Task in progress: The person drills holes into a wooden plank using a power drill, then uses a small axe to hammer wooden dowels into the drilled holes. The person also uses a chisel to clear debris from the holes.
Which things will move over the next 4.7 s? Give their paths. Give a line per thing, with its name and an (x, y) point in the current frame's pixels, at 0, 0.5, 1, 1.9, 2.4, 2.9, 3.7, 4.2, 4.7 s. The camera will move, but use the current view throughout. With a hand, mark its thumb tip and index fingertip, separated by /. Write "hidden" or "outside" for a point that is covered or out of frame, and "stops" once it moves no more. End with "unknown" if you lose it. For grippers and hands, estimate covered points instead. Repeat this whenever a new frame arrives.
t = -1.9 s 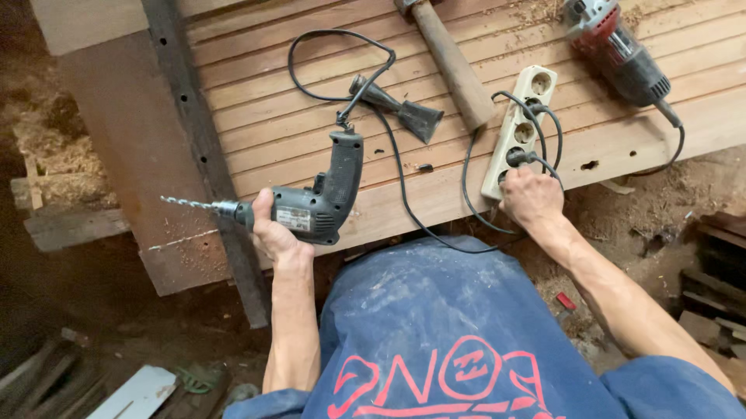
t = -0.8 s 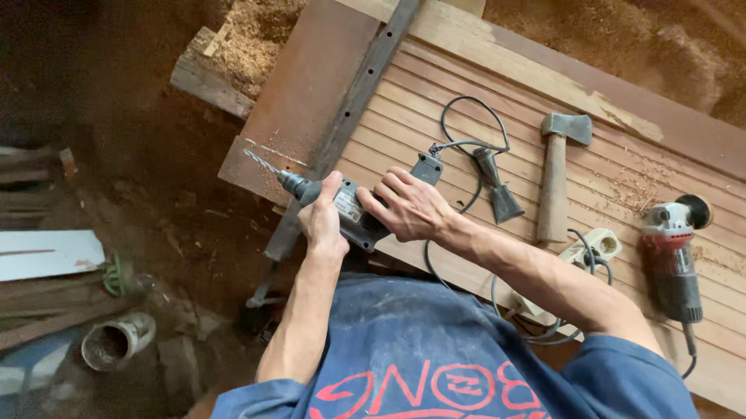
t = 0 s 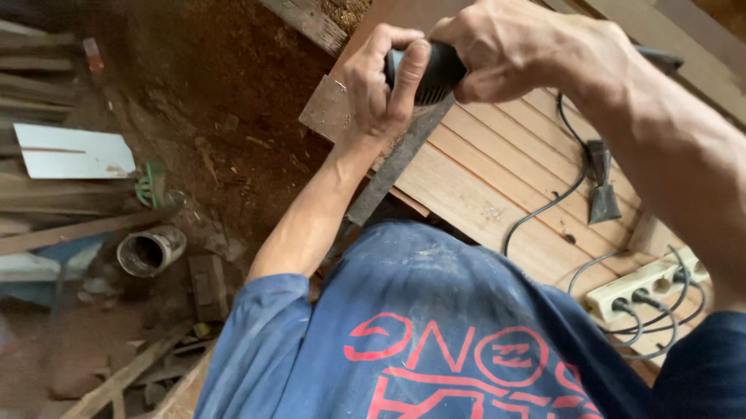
grey corded power drill: (429, 72) (416, 70) (409, 85) (408, 92) (409, 93) (409, 95) (399, 110) (383, 55) (361, 69)
left hand: (419, 57)/(417, 44) (394, 41)/(401, 44) (387, 64)/(391, 52) (395, 83)/(394, 71) (397, 87)/(392, 72) (396, 87)/(392, 74) (393, 101)/(384, 79) (349, 41)/(362, 33) (328, 48)/(342, 38)
right hand: (463, 86)/(448, 65) (458, 68)/(444, 56) (440, 92)/(427, 61) (442, 97)/(427, 69) (442, 105)/(423, 70) (442, 99)/(426, 69) (430, 105)/(413, 77) (437, 63)/(404, 29) (406, 75)/(382, 40)

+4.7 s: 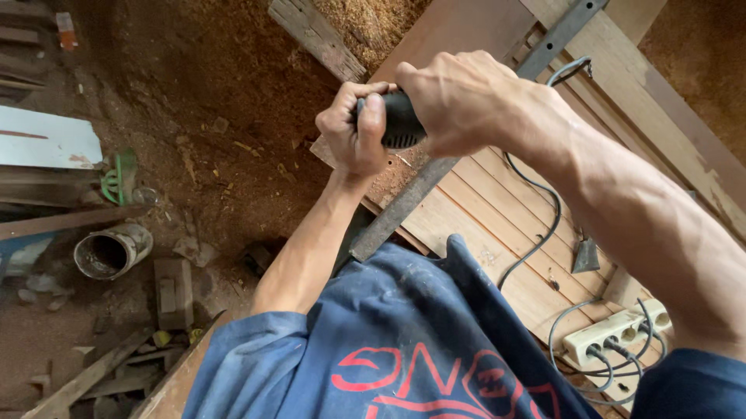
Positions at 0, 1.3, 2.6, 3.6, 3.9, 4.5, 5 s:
grey corded power drill: (399, 119) (383, 120) (387, 135) (387, 160) (388, 136) (410, 92) (409, 95)
left hand: (372, 96)/(383, 84) (377, 122)/(371, 94) (379, 138)/(373, 113) (385, 156)/(372, 135) (373, 127)/(374, 108) (386, 74)/(399, 59) (389, 77)/(395, 61)
right hand: (443, 134)/(423, 94) (421, 125)/(406, 101) (428, 144)/(405, 108) (411, 153)/(401, 135) (426, 139)/(406, 106) (453, 108)/(433, 71) (450, 110)/(429, 67)

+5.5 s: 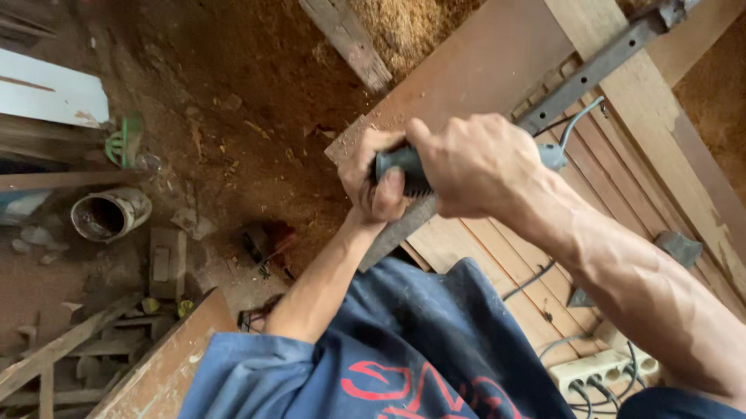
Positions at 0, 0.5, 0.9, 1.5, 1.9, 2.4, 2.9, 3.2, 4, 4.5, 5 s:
grey corded power drill: (404, 169) (413, 168) (406, 166) (402, 163) (394, 166) (459, 156) outside outside outside outside outside
left hand: (397, 166)/(400, 132) (404, 169)/(401, 134) (398, 163)/(398, 130) (395, 167)/(392, 132) (390, 180)/(387, 150) (454, 134)/(463, 104) outside outside outside unknown
right hand: (454, 176)/(438, 142) (446, 183)/(435, 141) (448, 180)/(434, 146) (444, 176)/(432, 141) (417, 186)/(411, 156) (501, 189)/(489, 140) outside outside outside outside outside

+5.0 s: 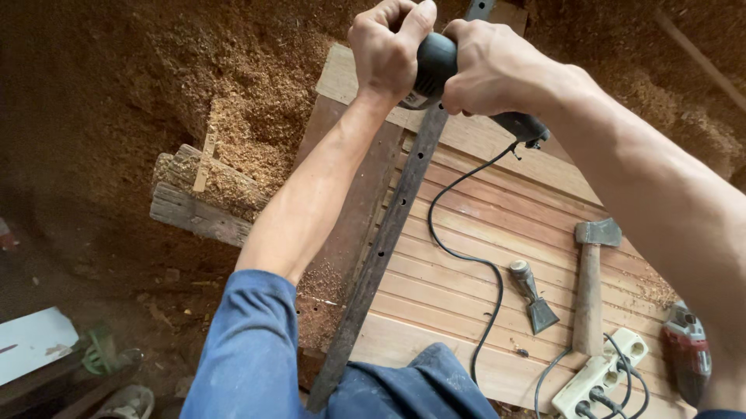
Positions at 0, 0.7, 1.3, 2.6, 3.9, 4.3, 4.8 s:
grey corded power drill: (431, 68) (407, 67) (438, 62) (422, 99) (415, 24) (407, 35) (407, 43)
left hand: (425, 2)/(428, 22) (382, 32)/(379, 48) (413, 36)/(405, 46) (405, 71)/(396, 70) outside/(384, 6) (381, 5)/(378, 20) (383, 16)/(378, 26)
right hand: (457, 102)/(452, 56) (456, 84)/(434, 60) (479, 75)/(437, 45) (450, 99)/(425, 75) (457, 40)/(417, 17) (453, 51)/(424, 30) (450, 58)/(420, 37)

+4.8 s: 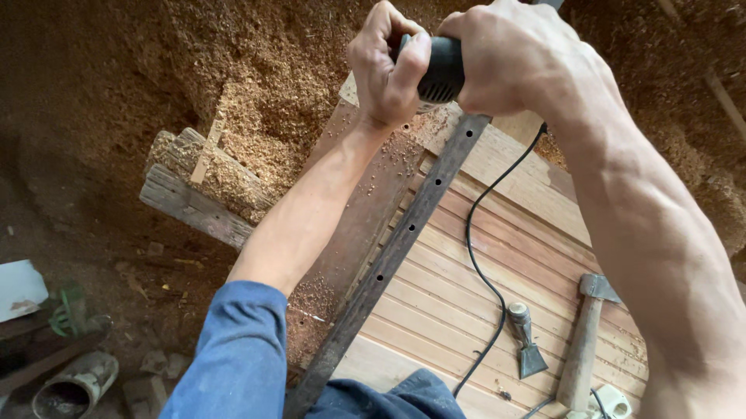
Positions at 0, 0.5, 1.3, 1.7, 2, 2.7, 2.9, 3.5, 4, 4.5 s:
grey corded power drill: (439, 70) (438, 77) (436, 76) (422, 89) (432, 91) (492, 50) (488, 47) (478, 53) (472, 70) (463, 72)
left hand: (418, 37)/(410, 45) (413, 49)/(407, 51) (413, 53)/(407, 53) (408, 69)/(399, 67) (413, 72)/(402, 76) (466, 1)/(454, 13) outside/(451, 11) (461, 3)/(450, 16) (451, 35)/(442, 36) (440, 45)/(432, 44)
right hand: (485, 95)/(454, 64) (482, 100)/(452, 68) (482, 100)/(446, 68) (460, 107)/(430, 77) (467, 113)/(438, 87) (533, 79)/(496, 38) (533, 78)/(497, 44) (527, 83)/(494, 54) (512, 102)/(488, 67) (507, 101)/(482, 69)

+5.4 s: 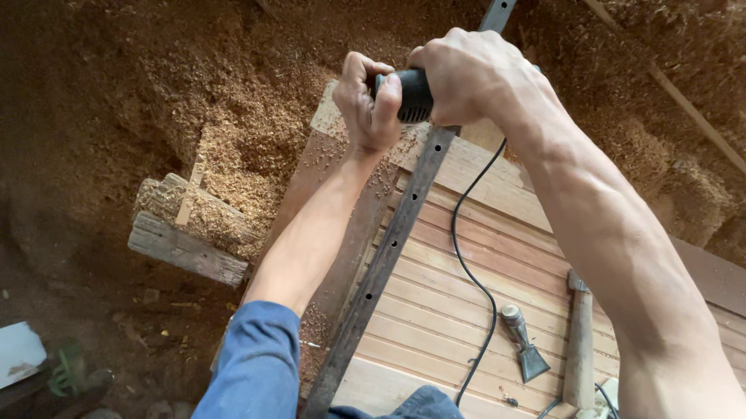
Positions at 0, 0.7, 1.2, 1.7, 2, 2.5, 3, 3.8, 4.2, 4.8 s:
grey corded power drill: (411, 95) (470, 91) outside (507, 340) (502, 339) (481, 350) (483, 328) outside stops
black drill power plug: hidden hidden hidden outside outside outside outside outside outside (630, 378)
left hand: (388, 85)/(381, 85) (431, 65)/(420, 71) (450, 274)/(437, 252) (424, 249)/(426, 234) (422, 255)/(427, 244) (411, 263)/(413, 250) (420, 253)/(418, 246) (550, 414)/(563, 396) outside/(592, 399) (515, 410)/(508, 393)
right hand: (446, 116)/(426, 95) (501, 118)/(472, 75) (498, 292)/(488, 283) (520, 340)/(541, 332) outside outside outside outside outside outside/(570, 404)

